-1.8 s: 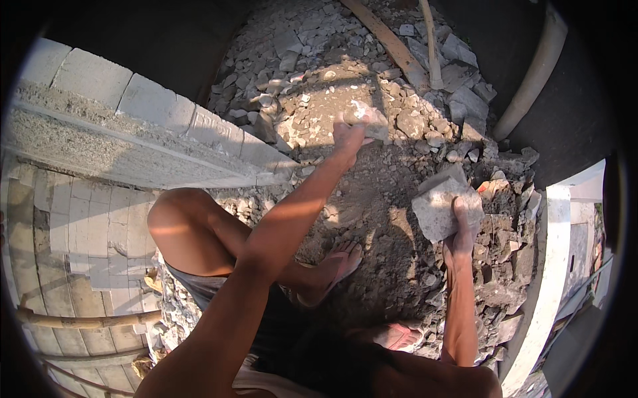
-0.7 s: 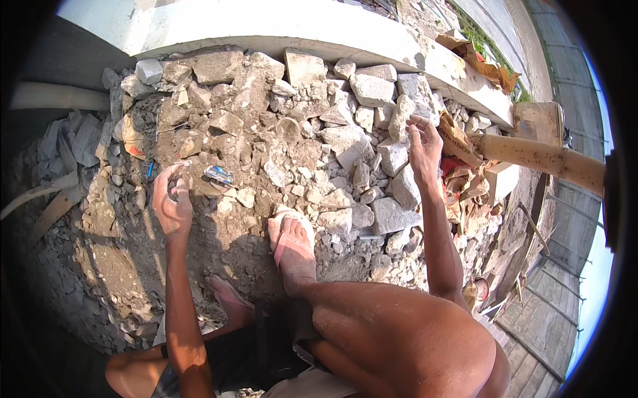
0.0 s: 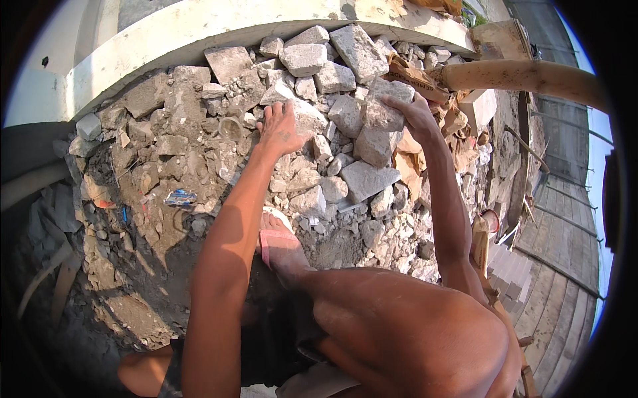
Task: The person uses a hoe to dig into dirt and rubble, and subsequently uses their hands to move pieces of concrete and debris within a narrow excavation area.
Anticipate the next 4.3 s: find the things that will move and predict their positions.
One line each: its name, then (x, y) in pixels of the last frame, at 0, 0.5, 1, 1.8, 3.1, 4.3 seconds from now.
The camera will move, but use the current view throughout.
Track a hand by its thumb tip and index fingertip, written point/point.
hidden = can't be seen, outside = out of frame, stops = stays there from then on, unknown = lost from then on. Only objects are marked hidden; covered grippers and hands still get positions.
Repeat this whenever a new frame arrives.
rough concrete chunk: (386, 104) (380, 120) (302, 100) outside hidden hidden
white concrete chunk: (298, 111) (297, 139) (142, 212) hidden hidden hidden
left hand: (310, 132)/(289, 99) (298, 154)/(281, 128) (142, 221)/(137, 234) outside (228, 352)/(222, 347) (173, 243)/(152, 228)
right hand: (382, 98)/(388, 87) (387, 111)/(384, 106) (316, 84)/(311, 76) (131, 345)/(115, 333) (106, 128)/(93, 111) (153, 142)/(131, 139)

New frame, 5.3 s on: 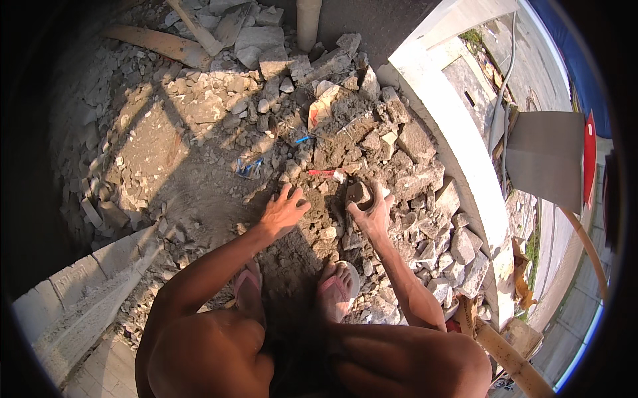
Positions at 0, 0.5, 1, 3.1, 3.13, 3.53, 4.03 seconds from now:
handful of small concrete pieces: (362, 193) (231, 211) (232, 240) (185, 201) (162, 201) hidden hidden
long dirty concrete chunk: (418, 182) (418, 182) hidden (292, 110) (268, 107) (29, 214) hidden
left hand: (293, 213)/(299, 194) (217, 189)/(243, 181) (216, 225)/(232, 214) (159, 198)/(176, 185) (137, 202)/(150, 185) (121, 244)/(127, 232) (178, 278)/(184, 273)
right hand: (349, 208)/(368, 183) (290, 142)/(307, 103) (359, 82)/(367, 75) (353, 106)/(341, 102) (327, 95)/(316, 93) (35, 177)/(50, 164) (285, 127)/(282, 110)

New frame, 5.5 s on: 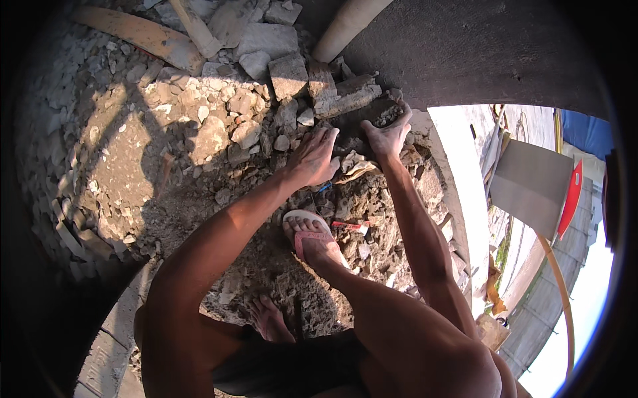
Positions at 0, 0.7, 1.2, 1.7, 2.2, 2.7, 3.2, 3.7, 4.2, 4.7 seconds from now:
dirt-covered concrete slab: (349, 101) (323, 120) (91, 208) hidden hidden hidden hidden hidden hidden hidden
tan and orange paper scrap: (354, 167) (353, 191) (353, 208) (188, 204) (73, 303) hidden hidden hidden hidden hidden
short wooden board: hidden hidden hidden hidden hidden (324, 82) (331, 68) (305, 121) (268, 168) (208, 312)
angular gray concrete piece: hidden hidden hidden hidden hidden (348, 111) (342, 100) (338, 144) (287, 146) (286, 153)
left hand: (331, 155)/(331, 132) (372, 186)/(366, 162) (349, 178)/(343, 161) (200, 198)/(204, 194) (80, 297)/(82, 284) (145, 236)/(147, 224) (205, 208)/(207, 198) (274, 162)/(249, 124) (278, 205)/(265, 171) (228, 345)/(211, 336)
right hand: (363, 123)/(402, 103) (375, 114)/(399, 99) (91, 189)/(101, 155) (142, 195)/(131, 183) (319, 113)/(318, 112) (361, 113)/(332, 82) (352, 106)/(343, 70) (358, 144)/(321, 89) (270, 166)/(247, 132) (276, 139)/(270, 120)

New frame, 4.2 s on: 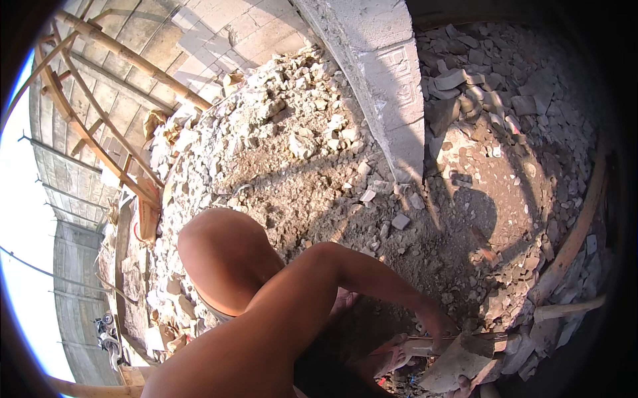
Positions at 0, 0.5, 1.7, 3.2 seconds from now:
short wooden board: (447, 344) (361, 237) hidden hidden
squarish brown-gray concrete chunk: (490, 359) (490, 359) (490, 359) (511, 339)
left hand: (427, 353)/(446, 342) (318, 239)/(332, 222) (222, 221)/(232, 201) (269, 234)/(274, 222)
right hand: (452, 353)/(475, 334) (464, 361)/(471, 349) (443, 324)/(450, 315) (507, 342)/(505, 339)

